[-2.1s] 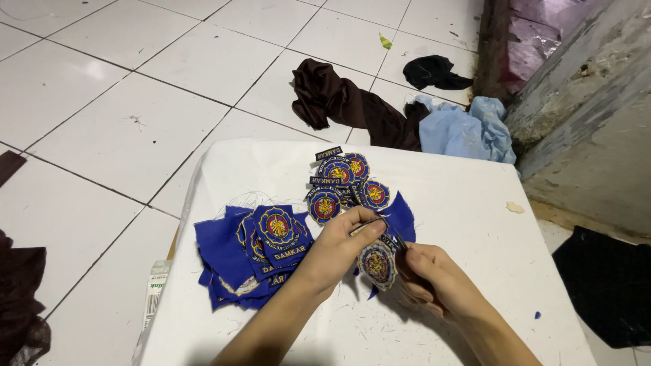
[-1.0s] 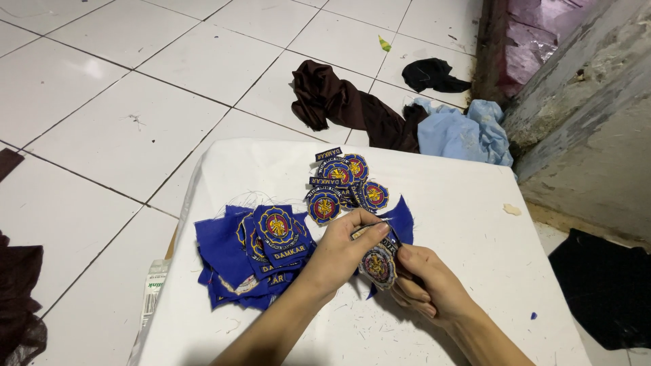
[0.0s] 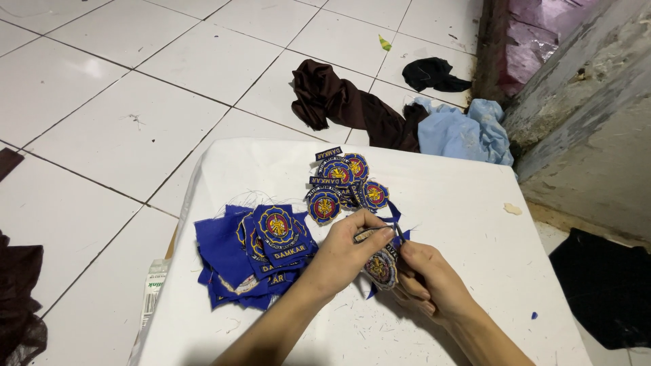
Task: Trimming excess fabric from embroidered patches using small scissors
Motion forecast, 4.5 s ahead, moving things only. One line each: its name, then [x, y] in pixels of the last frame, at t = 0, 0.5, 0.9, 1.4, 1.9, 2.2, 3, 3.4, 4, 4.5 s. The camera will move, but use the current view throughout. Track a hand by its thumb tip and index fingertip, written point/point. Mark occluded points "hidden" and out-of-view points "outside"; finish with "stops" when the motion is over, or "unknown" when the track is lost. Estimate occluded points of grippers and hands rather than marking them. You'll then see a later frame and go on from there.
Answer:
embroidered DAMKAR patch: [379, 264] [378, 264] [379, 254] [367, 247] [365, 242] [366, 245] stops
small thread snips: [402, 242] [419, 242] [430, 234] [416, 230] [416, 259] stops
large blue fabric scrap: [393, 215] [368, 200] stops
left hand: [391, 231]/[386, 236] [394, 238]/[391, 229] [391, 236]/[400, 229] [384, 232]/[389, 230] [380, 225]/[386, 221] [381, 229]/[387, 227] [383, 232]/[392, 230] stops
right hand: [401, 247]/[418, 282] [398, 249]/[397, 255] [407, 240]/[407, 239] [418, 235]/[399, 250] [410, 252]/[410, 284] [405, 252]/[423, 281] [409, 254]/[428, 281] [414, 256]/[429, 286] [410, 257]/[425, 285] [408, 255]/[425, 284]

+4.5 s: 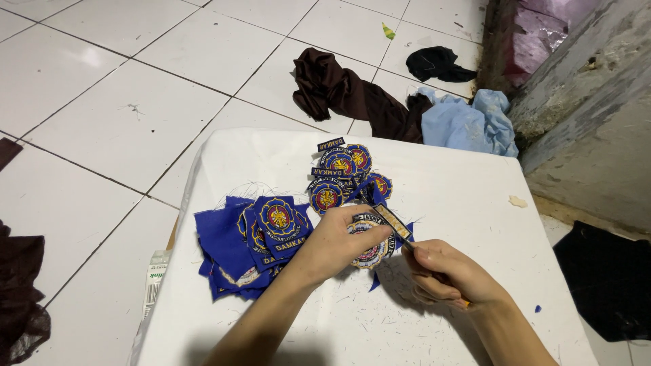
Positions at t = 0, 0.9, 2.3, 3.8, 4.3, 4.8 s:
embroidered DAMKAR patch: [371, 242] [370, 242] [353, 218] [407, 217] [371, 201] [375, 205]
small thread snips: [417, 254] [415, 254] [412, 241] [450, 223] [424, 231] [406, 239]
left hand: [389, 226]/[396, 224] [389, 227]/[398, 224] [368, 202]/[374, 192] [379, 214]/[383, 189] [390, 223]/[388, 213] [393, 226]/[390, 204]
right hand: [412, 250]/[430, 280] [411, 250]/[430, 277] [416, 241]/[426, 271] [419, 227]/[420, 234] [412, 240]/[411, 240] [396, 246]/[406, 262]

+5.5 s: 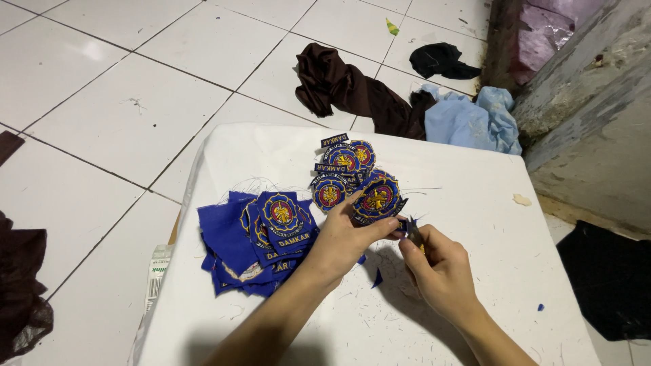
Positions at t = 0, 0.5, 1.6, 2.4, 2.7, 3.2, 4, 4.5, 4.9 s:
embroidered DAMKAR patch: [378, 201] [381, 203] [383, 205] [368, 191] [377, 198] stops
left hand: [399, 220]/[395, 197] [399, 222]/[395, 199] [400, 224]/[397, 205] [384, 207]/[385, 193] [389, 214]/[387, 202] stops
right hand: [405, 242]/[407, 255] [403, 242]/[410, 262] [405, 246]/[416, 266] [409, 237]/[416, 222] [409, 234]/[416, 224] [405, 236]/[411, 228] stops

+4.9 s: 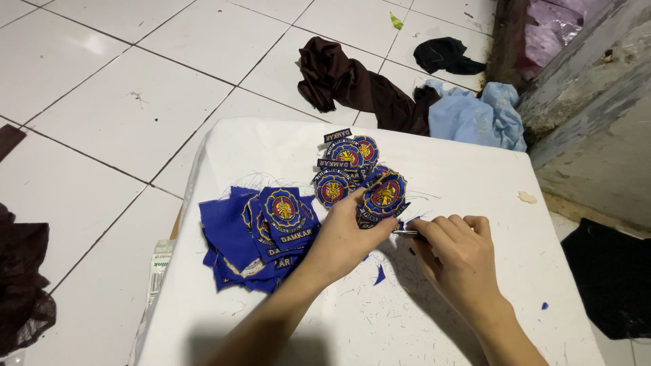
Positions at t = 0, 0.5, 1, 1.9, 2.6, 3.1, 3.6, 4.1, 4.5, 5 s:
embroidered DAMKAR patch: [384, 199] [398, 216] [394, 206] [418, 239] [386, 223] [396, 236] [386, 226] stops
small thread snips: [409, 233] [441, 233] [417, 222] [459, 225] [433, 232] [443, 230] [430, 240] [414, 237] stops
left hand: [393, 217]/[393, 206] [404, 241]/[413, 219] [390, 223]/[400, 217] [406, 250]/[395, 261] [395, 223]/[403, 213] [411, 233]/[405, 228] [402, 230]/[400, 228] [395, 224]/[394, 215] [395, 226]/[395, 220] [396, 227]/[396, 222]
right hand: [410, 235]/[412, 226] [418, 231]/[418, 221] [410, 237]/[414, 221] [432, 224]/[428, 235] [414, 240]/[425, 230] [420, 234]/[424, 242] [410, 240]/[412, 234] [408, 249]/[416, 246] [408, 248]/[418, 252] [408, 247]/[416, 255]

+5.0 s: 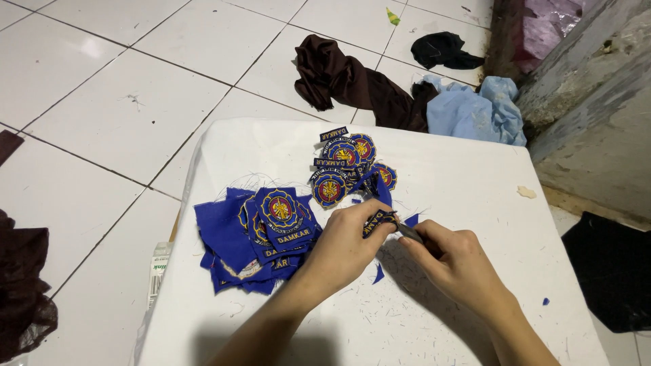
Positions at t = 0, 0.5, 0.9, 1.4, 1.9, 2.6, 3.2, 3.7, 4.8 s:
embroidered DAMKAR patch: [380, 221] [377, 218] [381, 220] [380, 217] [401, 226] [390, 204] [391, 206] [389, 206] [394, 218]
small thread snips: [411, 234] [418, 234] [411, 233] [436, 228] [452, 218] [440, 224] [411, 227] [412, 226] [418, 223]
left hand: [394, 224]/[394, 219] [392, 223]/[398, 220] [393, 224]/[398, 222] [395, 222]/[391, 215] [394, 220]/[404, 222] [379, 200]/[389, 200] [381, 202]/[391, 207] [378, 202]/[391, 201] [387, 215]/[399, 207]
right hand: [407, 244]/[415, 252] [408, 240]/[417, 250] [405, 243]/[414, 249] [419, 230]/[421, 234] [432, 216]/[430, 231] [420, 234]/[432, 219] [405, 243]/[412, 224] [409, 241]/[417, 225] [410, 233]/[416, 227]

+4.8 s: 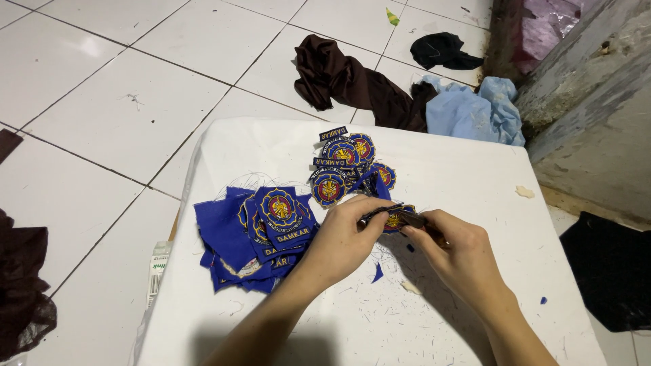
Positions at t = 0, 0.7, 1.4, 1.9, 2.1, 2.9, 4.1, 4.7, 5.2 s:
embroidered DAMKAR patch: [393, 218] [401, 225] [365, 178] [352, 158] stops
small thread snips: [417, 222] [473, 212] [457, 203] [396, 231] [394, 220] [451, 215] [449, 225] [449, 221] [431, 239]
embroidered DAMKAR patch on blue fabric square: [285, 216] [285, 216] [285, 216] [285, 216] [291, 220] [385, 205] [418, 208] [419, 213] [410, 203]
large blue fabric scrap: [378, 187] [378, 187] [378, 187] [378, 207] [398, 194] [485, 159] stops
left hand: [386, 213]/[398, 206] [389, 221]/[401, 213] [347, 184]/[345, 181] [312, 165]/[297, 139] [273, 190]/[258, 172] [351, 169]/[359, 161] [401, 221]/[418, 197] [414, 234]/[419, 199] [397, 216]/[387, 227]
right hand: [409, 232]/[415, 226] [450, 207]/[440, 201] [444, 196]/[437, 212] [380, 240]/[381, 199] [401, 225]/[393, 211] [454, 199]/[426, 190] [421, 216]/[411, 222] [419, 215]/[421, 226] [412, 239]/[410, 239]

